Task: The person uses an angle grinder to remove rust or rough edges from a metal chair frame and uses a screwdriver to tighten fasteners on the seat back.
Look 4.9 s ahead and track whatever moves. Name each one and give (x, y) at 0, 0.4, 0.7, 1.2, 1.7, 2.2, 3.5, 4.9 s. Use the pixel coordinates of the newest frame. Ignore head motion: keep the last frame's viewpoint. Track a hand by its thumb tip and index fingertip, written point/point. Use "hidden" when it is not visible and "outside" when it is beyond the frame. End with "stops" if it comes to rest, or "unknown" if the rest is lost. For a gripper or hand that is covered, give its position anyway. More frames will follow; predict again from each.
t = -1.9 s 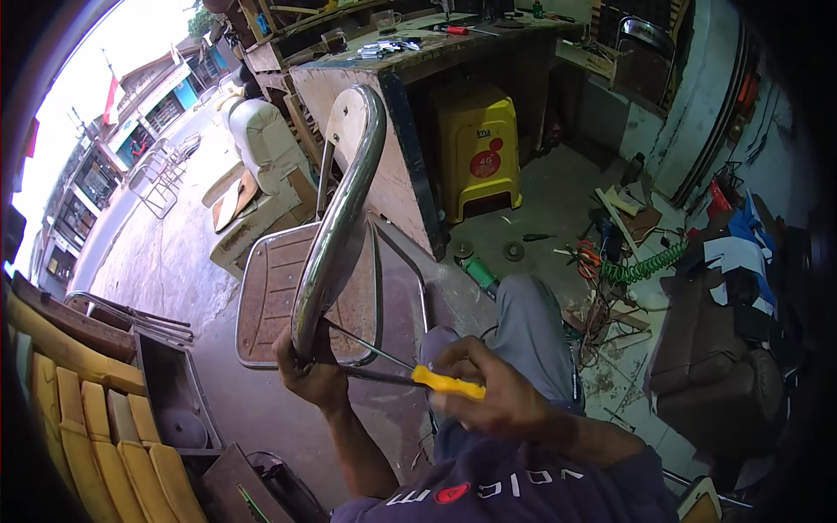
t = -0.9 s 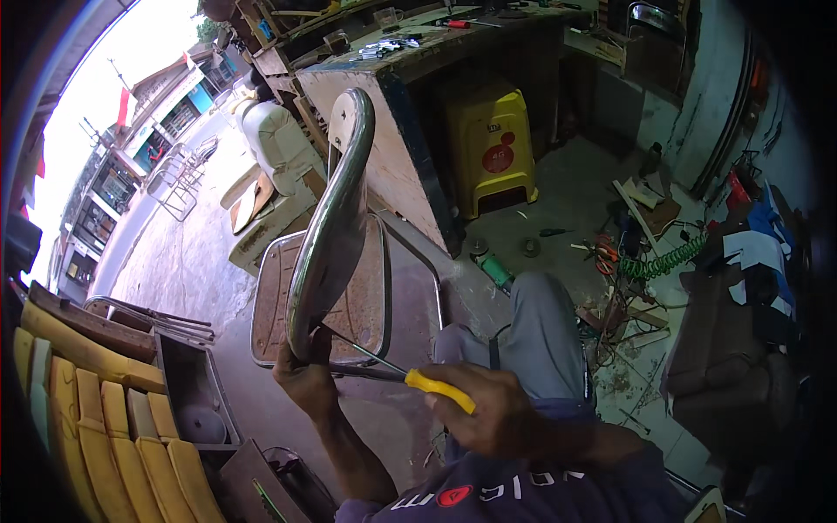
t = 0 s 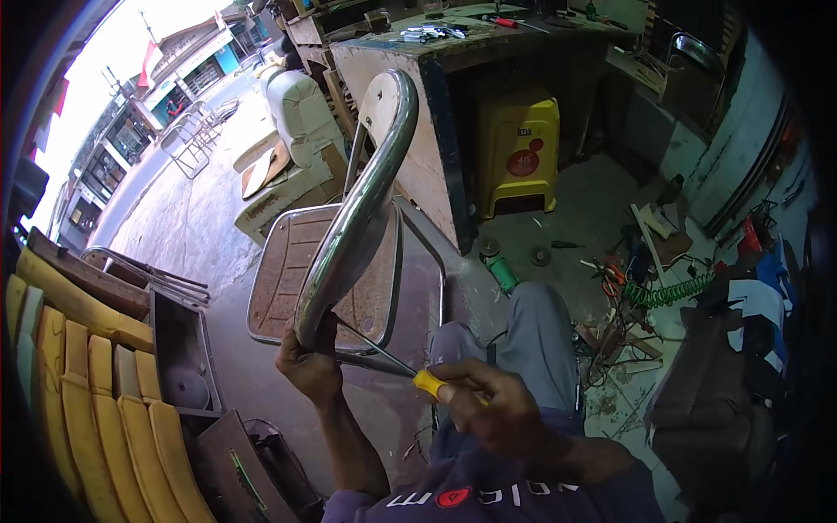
metal folding chair with wooden backrest: (343, 251) (339, 247) (343, 245) (339, 246) (340, 246) (345, 237) (353, 237) (340, 238)
yellow-handled screwdriver: (421, 378) (430, 371) (441, 343) (441, 345) (442, 346) (467, 317) (491, 323) (441, 327)
left hand: (329, 319)/(315, 306) (329, 321)/(306, 301) (335, 300)/(292, 260) (316, 289)/(304, 274) (318, 286)/(305, 280) (328, 292)/(312, 280) (349, 280)/(326, 280) (327, 290)/(299, 257)
right hand: (441, 398)/(430, 376) (453, 393)/(445, 366) (466, 382)/(467, 348) (466, 383)/(467, 349) (466, 380)/(469, 348) (488, 346)/(476, 320) (511, 348)/(502, 329) (483, 362)/(477, 319)

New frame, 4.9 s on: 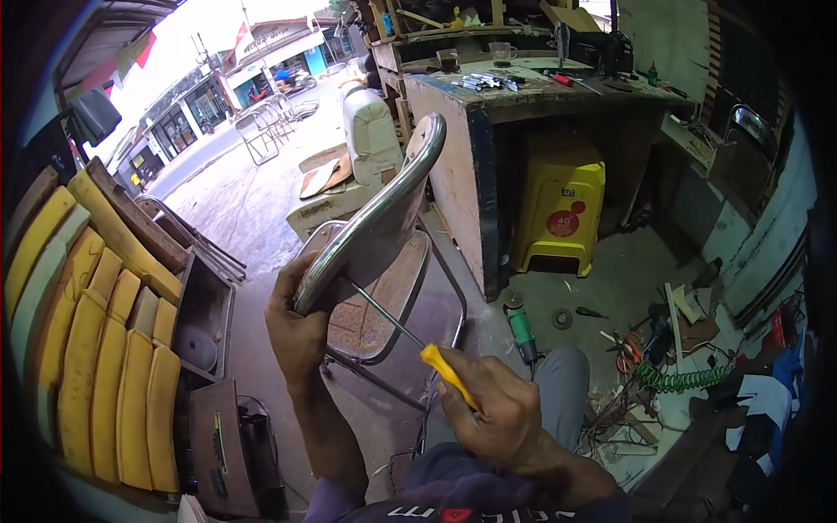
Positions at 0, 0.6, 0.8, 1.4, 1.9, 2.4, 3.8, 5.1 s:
metal folding chair with wooden backrest: (371, 255) (372, 259) (370, 261) (368, 262) (367, 262) (371, 278) (364, 286) (357, 208)
yellow-handled screwdriver: (429, 353) (423, 362) (426, 360) (437, 360) (456, 366) (586, 339) (577, 346) (577, 346)
left hand: (335, 290)/(319, 257) (340, 284)/(321, 287) (342, 287)/(322, 287) (347, 283)/(328, 283) (347, 286)/(327, 265) (336, 315)/(309, 286) outside (166, 301)/(185, 321)
right hand: (445, 388)/(447, 347) (431, 391)/(427, 358) (446, 373)/(421, 362) (439, 382)/(435, 356) (466, 381)/(459, 361) (579, 346)/(584, 344) (561, 458)/(564, 451) (522, 406)/(526, 410)

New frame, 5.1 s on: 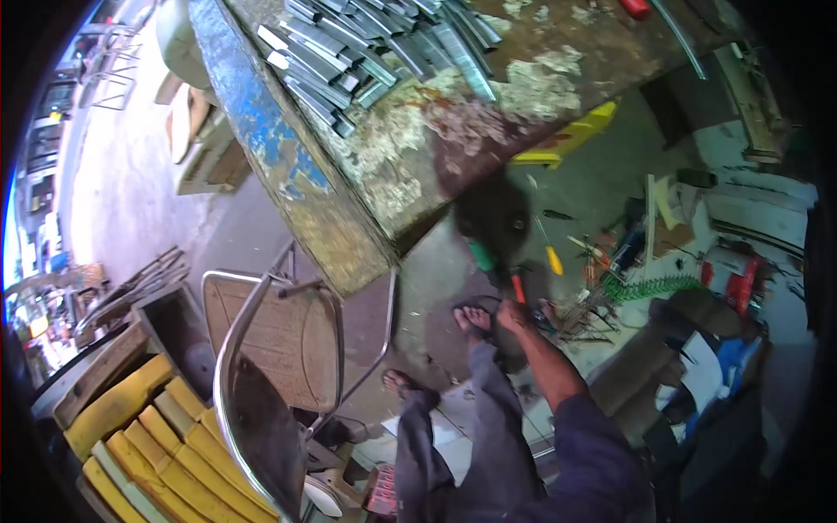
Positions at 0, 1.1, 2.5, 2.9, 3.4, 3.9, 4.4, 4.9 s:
metal folding chair with wooden backrest: (277, 373) (315, 395) (332, 433) stops
green angle grinder: (484, 258) (516, 350) (335, 488) (347, 477) (363, 467) stops
left hand: outside (293, 512)/(289, 499) outside/(405, 499) outside outside stops
right hand: (497, 313)/(501, 310) (521, 362)/(540, 327) (339, 497)/(346, 463) (363, 499)/(346, 458) (372, 496)/(349, 452) (364, 498)/(343, 461) (369, 497)/(344, 458) (375, 498)/(350, 452)

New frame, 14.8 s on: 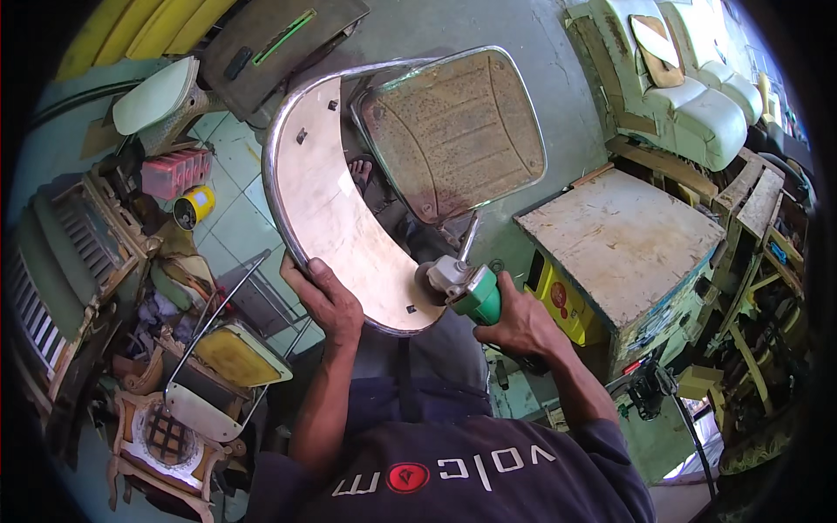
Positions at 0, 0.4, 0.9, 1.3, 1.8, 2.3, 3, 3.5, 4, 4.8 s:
green angle grinder: (476, 294) (465, 306) (467, 309) (468, 306) stops
right hand: (483, 331)/(502, 289) (474, 344)/(489, 301) (474, 347)/(489, 302) (473, 342)/(491, 302) (472, 348)/(488, 304) (470, 346)/(488, 308) stops

